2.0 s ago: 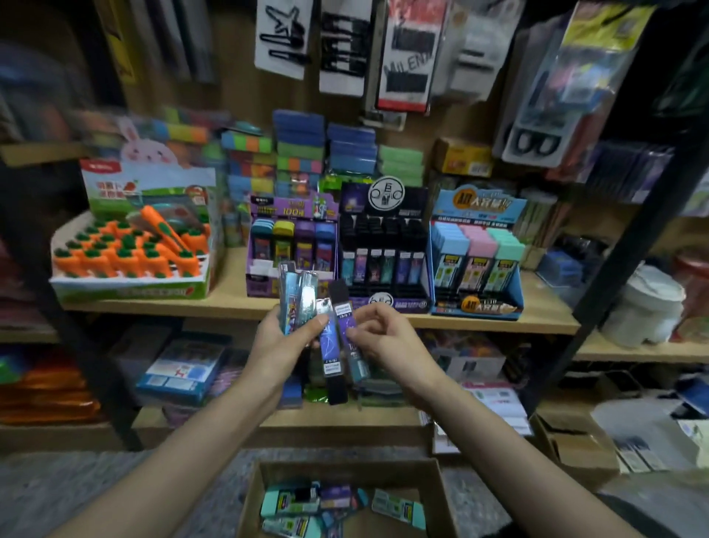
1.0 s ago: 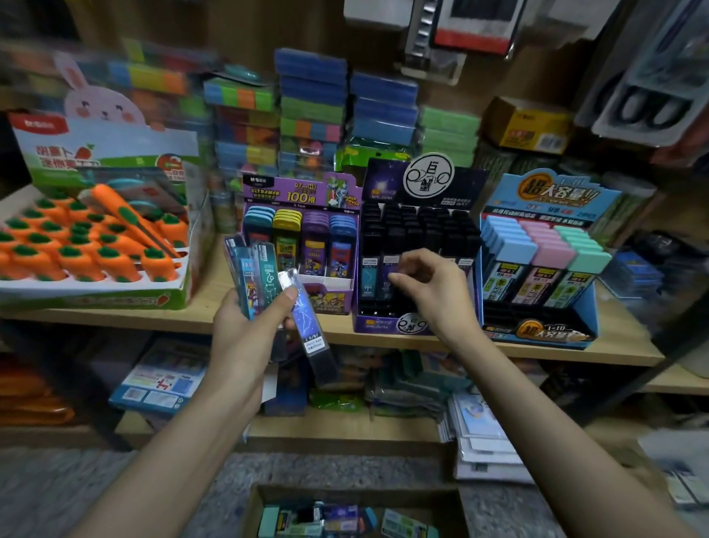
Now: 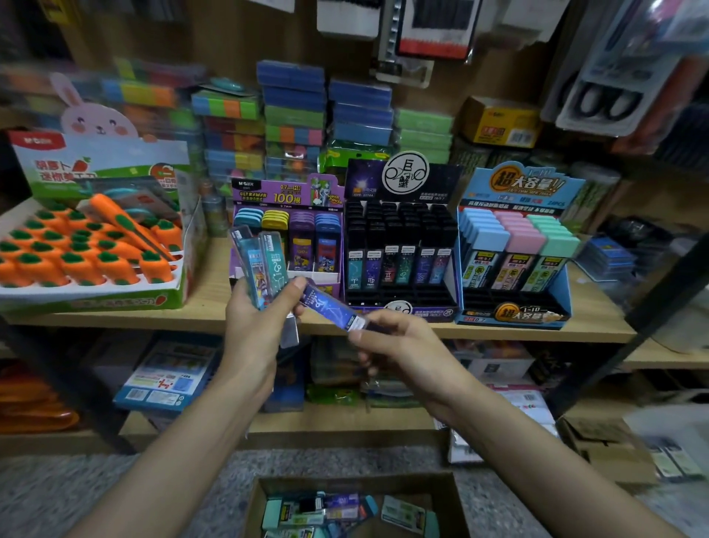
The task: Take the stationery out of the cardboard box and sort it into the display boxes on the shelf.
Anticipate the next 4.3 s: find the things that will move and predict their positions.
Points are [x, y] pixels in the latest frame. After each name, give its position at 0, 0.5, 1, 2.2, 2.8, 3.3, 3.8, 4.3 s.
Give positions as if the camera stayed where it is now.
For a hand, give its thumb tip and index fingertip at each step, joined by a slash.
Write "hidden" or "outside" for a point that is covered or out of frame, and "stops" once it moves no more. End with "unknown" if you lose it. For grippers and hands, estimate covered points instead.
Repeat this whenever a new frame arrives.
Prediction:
blue lead case with black cap: [336, 311] [427, 243] [398, 268] hidden [394, 265] stops
teal lead case with black cap: [274, 266] [319, 286] [314, 287] [358, 283] [358, 315] [424, 244] [411, 268] hidden
light blue cartoon lead case: [257, 273] [299, 289] [294, 293] [335, 302] [311, 287] [314, 304] [324, 308] [340, 308]
indigo lead case with black cap: [243, 260] [292, 274] [289, 274] [329, 277] [299, 256] [306, 260] [313, 269] [328, 268]
left hand: [300, 276]/[287, 268] [339, 300]/[327, 290] [325, 297]/[319, 290] [367, 308]/[357, 292] [348, 289]/[329, 282] [315, 273]/[330, 279] [325, 284]/[336, 283] [344, 282]/[352, 282]
right hand: [348, 334]/[348, 336] [432, 225]/[442, 240] [400, 255]/[418, 265] [367, 268]/[370, 272] [360, 301]/[349, 302] [430, 234]/[430, 225] [416, 263]/[415, 256] [402, 244]/[392, 267]

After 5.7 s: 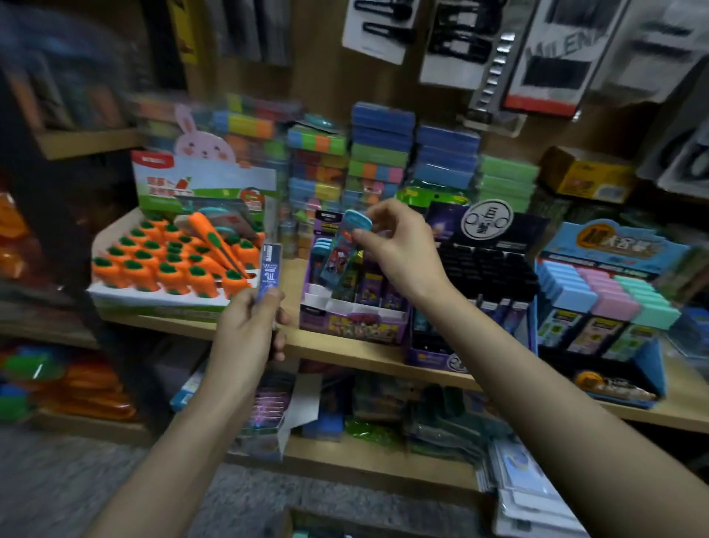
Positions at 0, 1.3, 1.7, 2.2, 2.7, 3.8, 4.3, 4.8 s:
light blue cartoon lead case: [342, 251] [325, 272] stops
indigo lead case with black cap: [269, 277] [415, 345] [515, 371] [530, 313] [506, 321] hidden hidden hidden
left hand: [273, 287]/[283, 300] [410, 328]/[403, 317] [514, 366]/[517, 346] [453, 363]/[450, 325] [456, 366]/[456, 341] outside outside/[324, 527] outside
right hand: [351, 230]/[361, 222] [434, 391]/[434, 368] [528, 343]/[533, 336] [539, 296]/[542, 288] [513, 299]/[515, 290] outside outside outside

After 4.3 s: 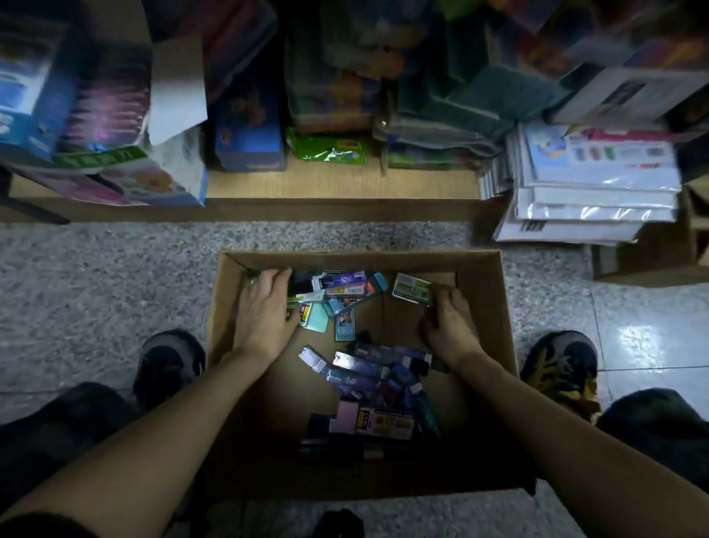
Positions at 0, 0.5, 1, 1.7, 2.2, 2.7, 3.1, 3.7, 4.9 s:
wide mint-capped lead case: [415, 291] [402, 306] [411, 317] [411, 267] hidden hidden hidden outside hidden
wide mint-capped lead case: [296, 301] [310, 305] [295, 313] [279, 357] hidden hidden hidden hidden hidden
light blue cartoon lead case: hidden hidden [288, 304] [314, 257] hidden hidden hidden hidden hidden
left hand: [298, 307]/[286, 266] [324, 333]/[292, 303] [301, 316]/[291, 314] [357, 318]/[339, 271] unknown
right hand: [425, 321]/[432, 291] [403, 324]/[418, 298] [404, 322]/[412, 304] [439, 240]/[464, 234] unknown

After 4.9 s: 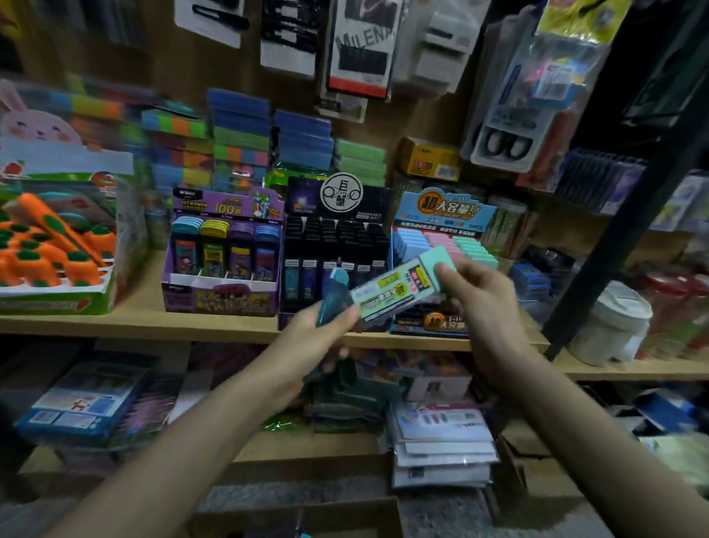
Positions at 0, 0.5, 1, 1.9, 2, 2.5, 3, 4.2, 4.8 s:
wide mint-capped lead case: [401, 287] [479, 287] stops
light blue cartoon lead case: [331, 304] [353, 332] [349, 330] [257, 296] [243, 271] [186, 239] [179, 251] stops
left hand: [357, 306]/[361, 311] [365, 304]/[379, 301] [352, 302]/[374, 308] [252, 288]/[242, 275] [212, 274]/[190, 253] [190, 302]/[173, 273] [158, 299]/[151, 279] outside outside
right hand: [436, 266]/[427, 267] [494, 275]/[479, 261] [486, 272]/[488, 262] [268, 267]/[267, 261] [256, 244]/[258, 237] [190, 214]/[196, 207] [195, 243]/[204, 216] outside outside

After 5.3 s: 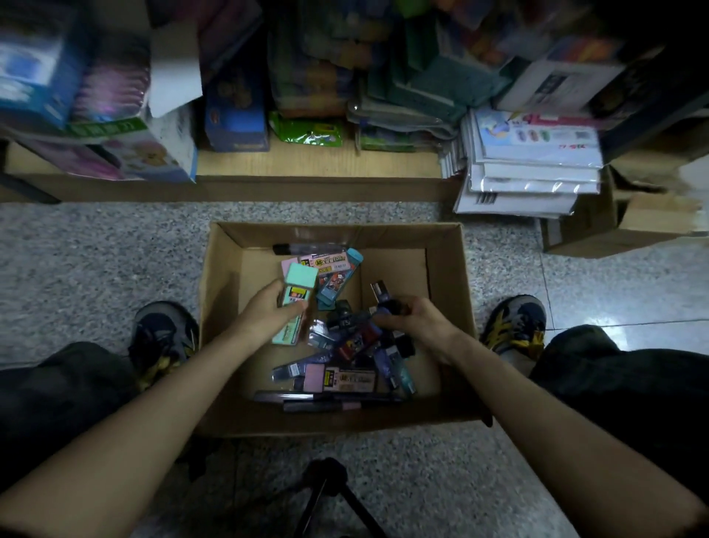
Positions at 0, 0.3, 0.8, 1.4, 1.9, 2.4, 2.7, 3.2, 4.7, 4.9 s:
wide mint-capped lead case: [294, 304] [332, 269] [356, 264] hidden hidden hidden hidden hidden hidden hidden
violet lead case with black cap: [390, 314] [407, 266] [508, 186] hidden hidden outside outside hidden hidden hidden
navy lead case with black cap: [352, 322] [352, 277] [376, 207] hidden hidden hidden hidden hidden outside hidden
blue lead case with red label: [359, 341] [372, 303] [393, 234] hidden hidden hidden hidden hidden hidden hidden
left hand: [306, 301]/[303, 290] [347, 246]/[351, 252] [419, 258]/[414, 226] unknown
right hand: [374, 322]/[373, 315] [388, 277]/[382, 269] [433, 174]/[435, 189] unknown

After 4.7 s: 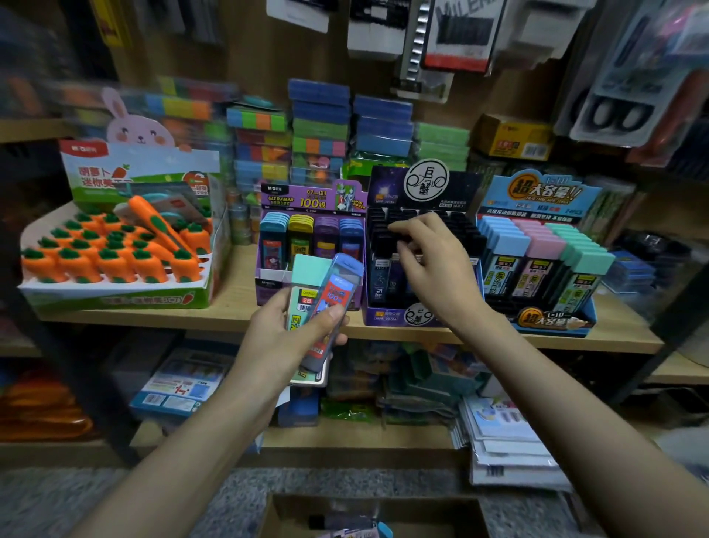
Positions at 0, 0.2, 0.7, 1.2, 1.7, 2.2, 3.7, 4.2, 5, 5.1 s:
wide mint-capped lead case: [307, 316] [324, 315] [292, 288] [267, 287] [300, 292] [457, 285] [587, 292] [586, 298] hidden hidden
navy lead case with black cap: [381, 273] hidden hidden hidden hidden hidden [399, 278] hidden hidden hidden
blue lead case with red label: [332, 308] [350, 307] [373, 212] [348, 234] [351, 250] [351, 250] [351, 250] hidden hidden hidden
left hand: [339, 308]/[330, 289] [360, 309]/[349, 287] [296, 256]/[306, 256] [257, 254]/[271, 251] [296, 255]/[307, 253] [462, 291]/[454, 286] [435, 355]/[443, 332] outside outside outside
right hand: [398, 238]/[389, 226] [369, 269]/[365, 268] [399, 185]/[406, 174] [356, 207]/[359, 195] [353, 224]/[363, 206] [491, 253]/[493, 246] [590, 286]/[586, 268] outside outside outside

